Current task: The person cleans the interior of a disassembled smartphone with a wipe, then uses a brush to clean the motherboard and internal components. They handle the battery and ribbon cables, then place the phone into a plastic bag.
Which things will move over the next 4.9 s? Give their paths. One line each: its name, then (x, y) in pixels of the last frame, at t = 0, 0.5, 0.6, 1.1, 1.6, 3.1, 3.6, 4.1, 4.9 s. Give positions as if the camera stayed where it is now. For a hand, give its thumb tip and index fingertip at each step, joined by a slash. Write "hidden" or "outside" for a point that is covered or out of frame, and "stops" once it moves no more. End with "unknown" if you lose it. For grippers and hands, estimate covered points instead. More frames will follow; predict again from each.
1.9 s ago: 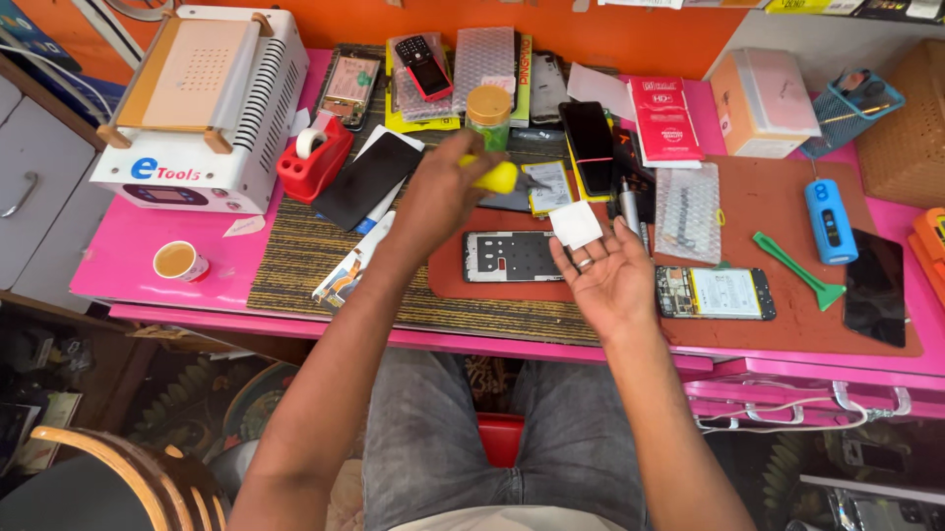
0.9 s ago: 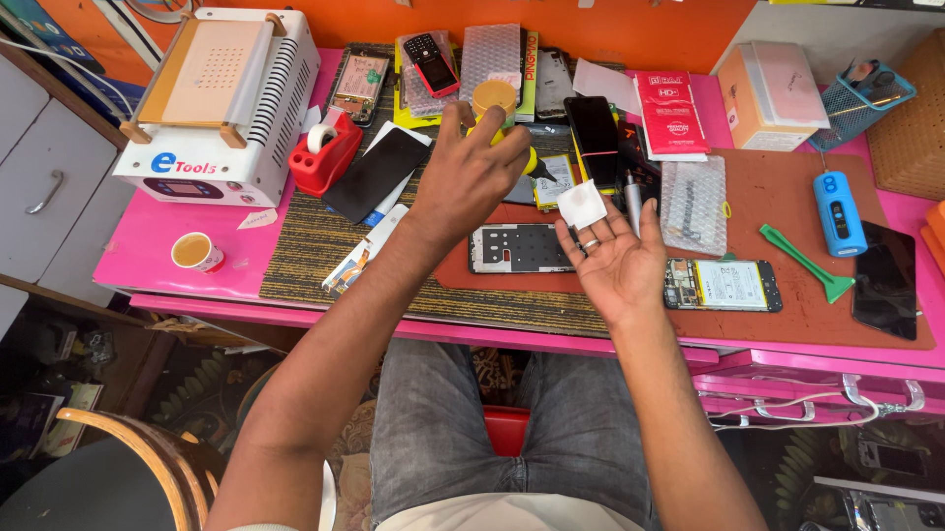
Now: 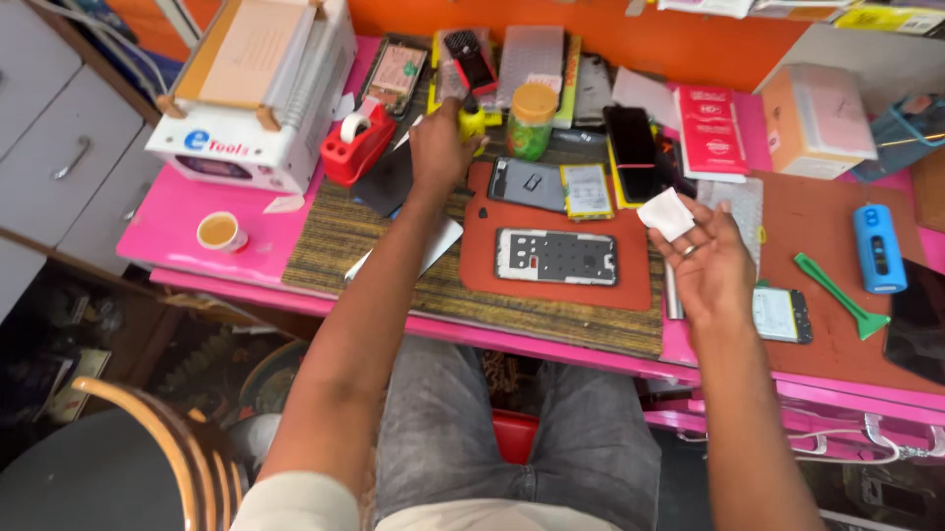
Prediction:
small white wipe: (666, 214) (610, 247) (611, 253) (599, 247) (603, 248) (546, 239) (536, 239) (500, 237) (491, 245)
left hand: (484, 142)/(461, 106) (509, 259)/(494, 217) (509, 283)/(502, 230) (506, 293)/(502, 206) (506, 293)/(495, 204) (509, 294)/(484, 197) stops
right hand: (723, 207)/(680, 201) (618, 248)/(616, 233) (614, 248)/(615, 238) (600, 235)/(593, 229) (597, 234)/(594, 231) (549, 235)/(549, 229) (536, 232)/(537, 226) (506, 239)/(505, 232) (497, 238)/(495, 225)

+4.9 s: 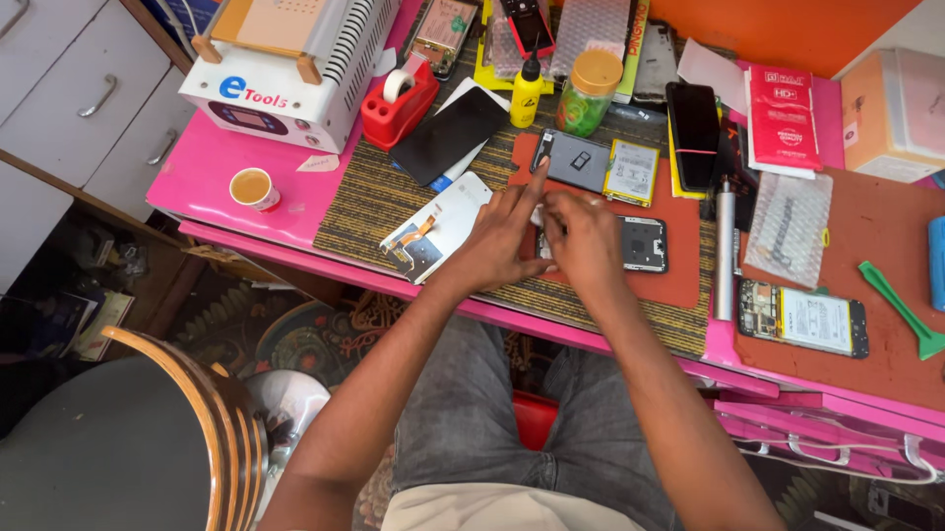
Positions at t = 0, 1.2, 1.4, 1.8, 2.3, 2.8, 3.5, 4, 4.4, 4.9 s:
small white wipe: (539, 221) (541, 218) (534, 232) (571, 241) (535, 253) (590, 253) (640, 259) (640, 270) (672, 254) (672, 266)
black and silver smartphone frame: (620, 242) (616, 244) (614, 241) (600, 234) (599, 238) (598, 239) (600, 241) stops
left hand: (548, 274)/(540, 164) (538, 274)/(543, 163) (535, 272)/(542, 166) (533, 277)/(554, 178) (529, 276)/(549, 179) (529, 276)/(549, 179) (531, 277)/(550, 180) (530, 279)/(558, 187) stops
right hand: (546, 214)/(545, 201) (554, 218)/(552, 204) (545, 226)/(540, 212) (581, 237)/(575, 224) (556, 273)/(537, 257) (604, 289)/(584, 261) (640, 288)/(627, 263) (651, 287)/(639, 269) (685, 268)/(679, 253) (685, 274)/(681, 260)

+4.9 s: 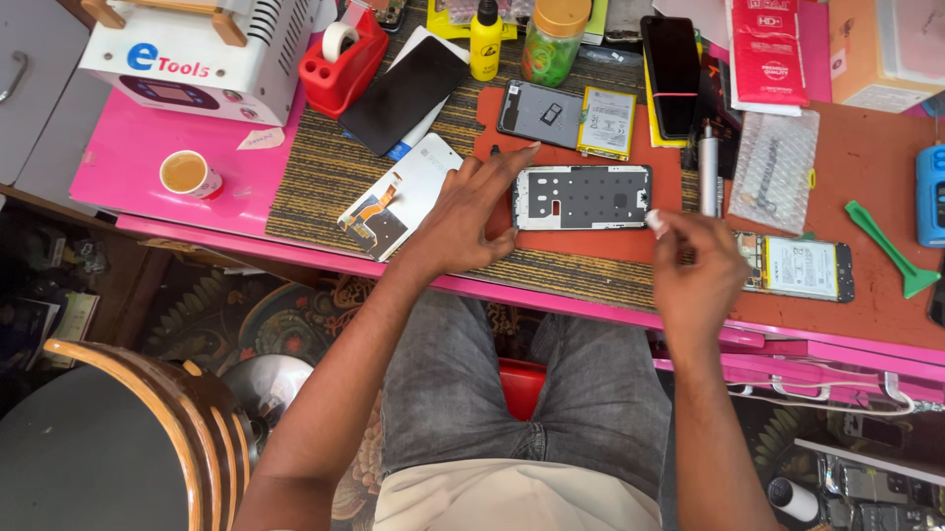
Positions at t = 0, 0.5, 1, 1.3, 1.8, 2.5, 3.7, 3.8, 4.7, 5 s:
small white wipe: (656, 221) (635, 171) (535, 164) (640, 170) (671, 174) (664, 203) stops
right hand: (670, 229)/(664, 214) (650, 170)/(640, 158) (541, 163)/(550, 142) (656, 167)/(663, 154) (688, 167)/(699, 155) (669, 187)/(660, 167) (659, 184)/(657, 169) stops

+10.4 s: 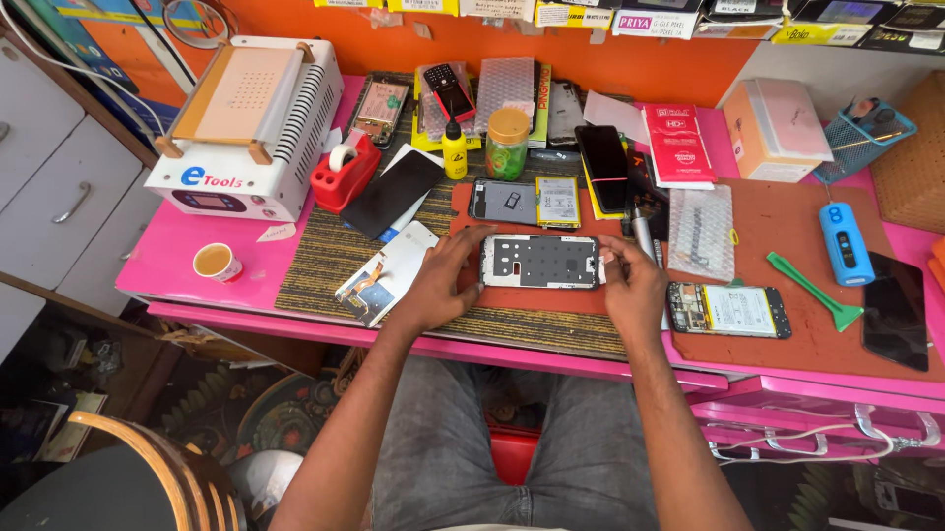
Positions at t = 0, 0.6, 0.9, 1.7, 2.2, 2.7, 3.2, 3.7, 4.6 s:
small white wipe: (602, 270) (604, 266) (605, 257) (512, 242) (564, 236) (502, 242) (498, 233) (604, 265) (599, 278)
left hand: (476, 292)/(491, 227) (474, 292)/(491, 226) (479, 290)/(487, 223) (485, 288)/(476, 209) (487, 288)/(472, 204) (483, 291)/(470, 205) (486, 291)/(474, 208) stops
right hand: (606, 254)/(603, 238) (608, 251)/(604, 235) (616, 247)/(617, 231) (513, 233)/(510, 223) (568, 234)/(559, 228) (503, 237)/(502, 228) (493, 234)/(495, 218) (601, 245)/(597, 220) (603, 260)/(598, 243)

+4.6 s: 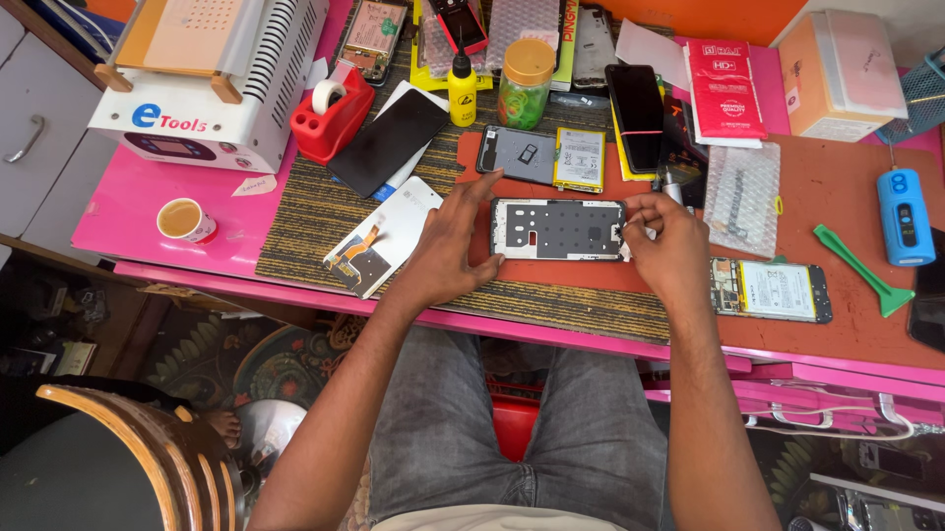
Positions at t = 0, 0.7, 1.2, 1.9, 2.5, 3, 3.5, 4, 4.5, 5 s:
small white wipe: (626, 246) (621, 216) (507, 211) (556, 258) (529, 259) (562, 259) (652, 252) hidden hidden hidden
right hand: (632, 226)/(628, 206) (632, 207)/(632, 182) (505, 204)/(511, 181) (574, 262)/(559, 248) (538, 268)/(529, 250) (582, 266)/(571, 250) (673, 220)/(669, 211) (631, 211)/(616, 203) stops

